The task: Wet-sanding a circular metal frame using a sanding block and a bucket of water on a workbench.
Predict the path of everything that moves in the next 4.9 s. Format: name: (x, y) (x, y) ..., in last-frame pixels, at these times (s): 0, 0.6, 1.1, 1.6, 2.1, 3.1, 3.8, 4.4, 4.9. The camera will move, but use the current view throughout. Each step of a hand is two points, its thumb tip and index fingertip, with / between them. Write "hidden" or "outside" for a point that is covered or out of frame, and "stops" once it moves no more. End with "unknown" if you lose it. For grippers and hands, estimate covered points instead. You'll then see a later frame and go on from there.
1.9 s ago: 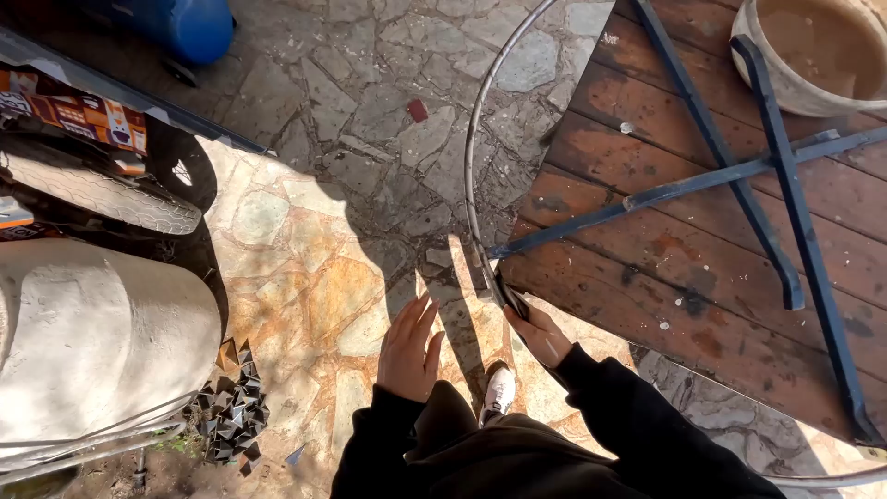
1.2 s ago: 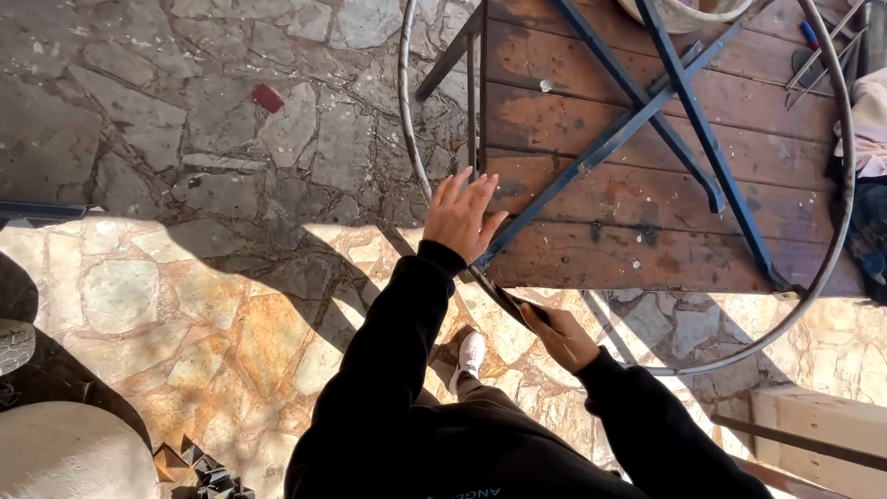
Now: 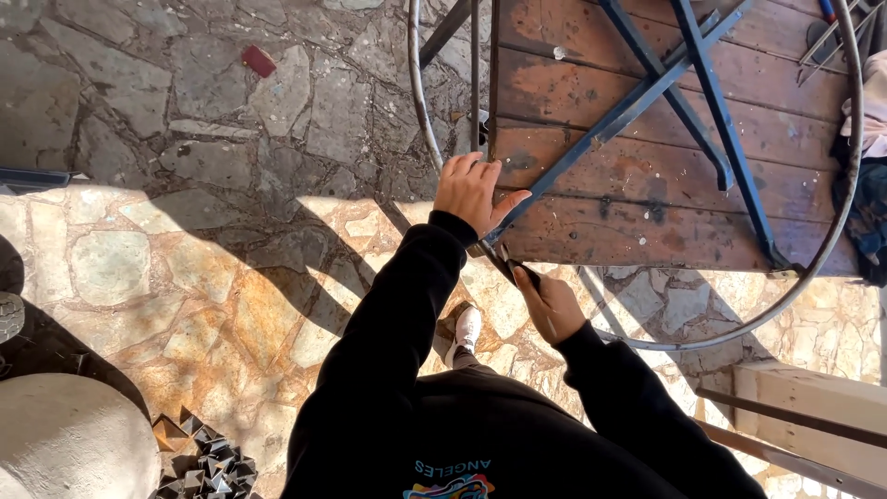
dark folded sandpaper: (524, 274) (517, 261) (528, 274) (530, 280) (516, 277) (523, 276) (504, 257) (537, 290) (562, 307)
left hand: (525, 196)/(496, 161) (524, 197)/(494, 175) (522, 197)/(489, 187) stops
right hand: (514, 273)/(528, 309) (508, 265)/(529, 292) (514, 262)/(531, 292) (511, 280)/(534, 306) (490, 289)/(516, 298) (509, 279)/(515, 298) (493, 256)/(508, 290) (532, 289)/(541, 319) (556, 310)/(568, 343)

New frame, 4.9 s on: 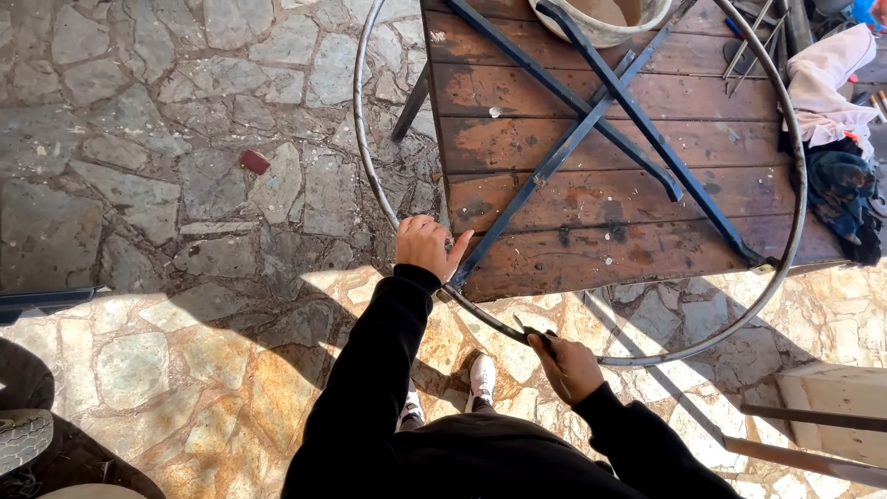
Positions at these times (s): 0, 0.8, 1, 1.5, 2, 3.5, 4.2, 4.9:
dark folded sandpaper: (536, 337) (528, 349) (544, 340) (515, 332) (516, 326) (586, 348) (562, 345) (568, 345)
right hand: (530, 340)/(550, 371) (517, 319)/(534, 355) (536, 325)/(547, 356) (503, 312)/(517, 343) (497, 327)/(520, 357) (574, 350)/(591, 375) (548, 357)/(559, 363) (558, 356)/(564, 357)

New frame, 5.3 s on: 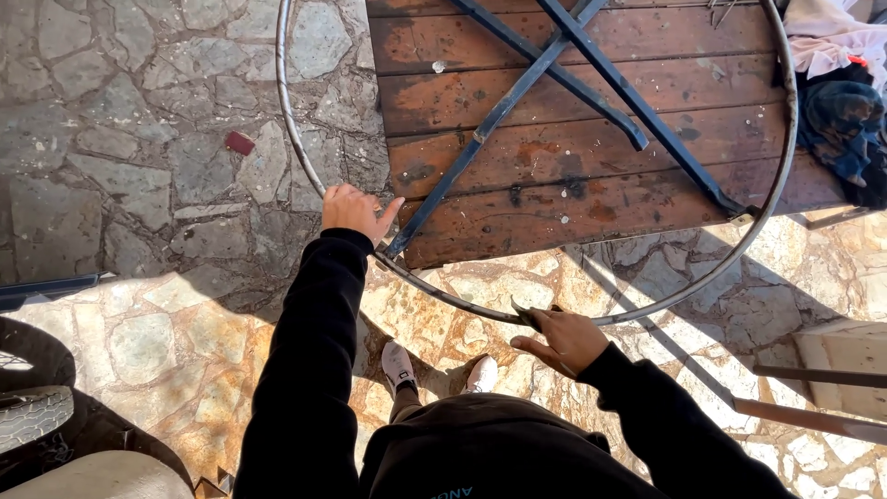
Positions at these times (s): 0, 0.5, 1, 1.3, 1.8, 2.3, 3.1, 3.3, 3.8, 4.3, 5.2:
dark folded sandpaper: (529, 317) (557, 321) (542, 318) (549, 319) (565, 320) (579, 316) (565, 319) (591, 317) (570, 322) (574, 321) (533, 319)
left hand: (398, 201)/(373, 208) (399, 201)/(374, 209) (401, 202)/(376, 210) (399, 201)/(375, 208) (398, 201)/(374, 209) (399, 200)/(373, 207) (398, 200)/(374, 207) (398, 200)/(372, 206) (517, 265)/(490, 240) (530, 271)/(492, 250) (523, 264)/(488, 252)
right hand: (509, 339)/(526, 323) (537, 329)/(563, 336) (525, 335)/(548, 330) (532, 327)/(560, 333) (541, 349)/(562, 325) (560, 335)/(585, 325) (548, 342)/(567, 323) (574, 343)/(594, 325) (561, 340)/(573, 329) (568, 328)/(578, 335) (530, 325)/(545, 339)

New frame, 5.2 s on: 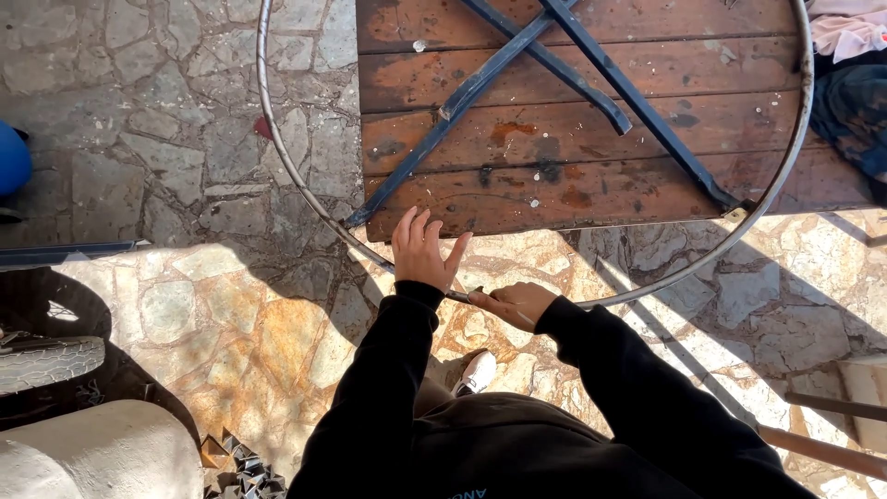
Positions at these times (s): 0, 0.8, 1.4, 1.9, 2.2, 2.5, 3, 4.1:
dark folded sandpaper: (481, 295) (504, 301) (506, 300) (561, 299) (570, 298) (566, 298) (575, 302) (604, 314)
left hand: (470, 238)/(439, 225) (467, 238)/(438, 229) (467, 238)/(440, 230) (468, 238)/(442, 231) (468, 240)/(442, 231) (469, 241)/(443, 233) (469, 239)/(441, 232) (494, 244)/(462, 243)
right hand: (470, 299)/(497, 319) (484, 313)/(514, 322) (483, 312)/(524, 319) (525, 312)/(567, 316) (534, 318)/(581, 317) (534, 319)/(581, 313) (549, 309)/(592, 318) (593, 300)/(613, 318)

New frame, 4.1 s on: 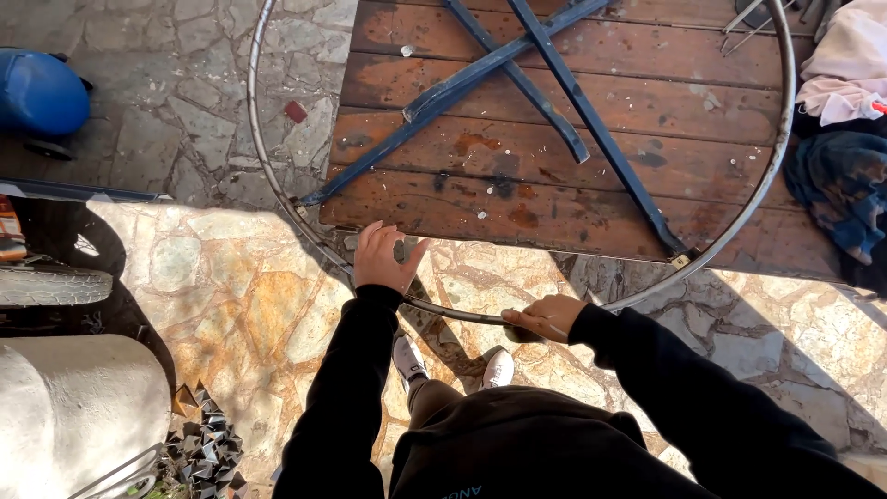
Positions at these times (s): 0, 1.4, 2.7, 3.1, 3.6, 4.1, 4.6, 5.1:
dark folded sandpaper: (520, 331) (469, 311) (472, 312) (480, 315) (507, 316) (519, 321) (530, 318) (566, 318)
right hand: (507, 315)/(533, 338) (458, 313)/(479, 328) (451, 322)/(500, 337) (459, 324)/(509, 335) (482, 332)/(530, 342) (495, 329)/(543, 337) (502, 319)/(553, 336) (535, 316)/(576, 336)

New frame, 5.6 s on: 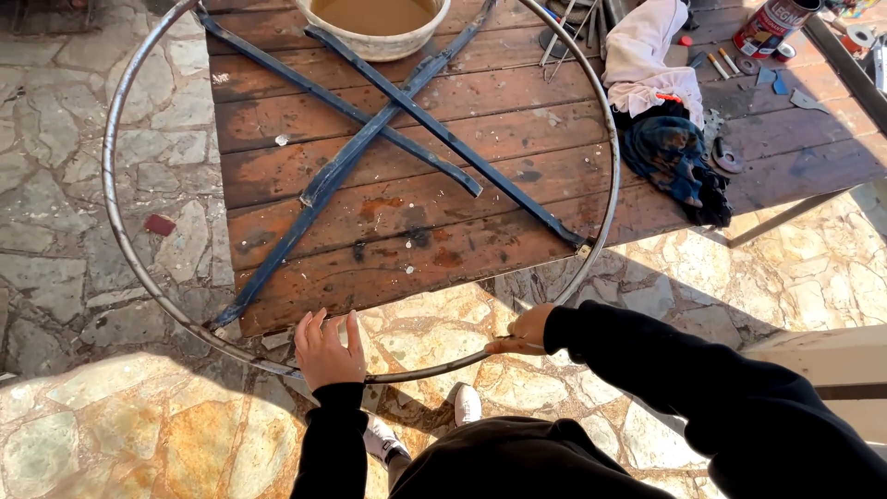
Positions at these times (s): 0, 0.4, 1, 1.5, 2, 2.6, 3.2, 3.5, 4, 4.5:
dark folded sandpaper: (507, 337) (548, 308) (568, 291) (565, 289) (535, 321) (556, 283) (543, 306) (546, 299) (551, 284) (552, 282)
right hand: (487, 354)/(524, 348) (528, 326)/(572, 316) (552, 320)/(594, 304) (542, 310)/(585, 300) (514, 334)/(560, 328) (528, 304)/(575, 302) (520, 319)/(565, 316) (526, 310)/(566, 306) (532, 299)/(576, 295) (532, 299)/(576, 297)

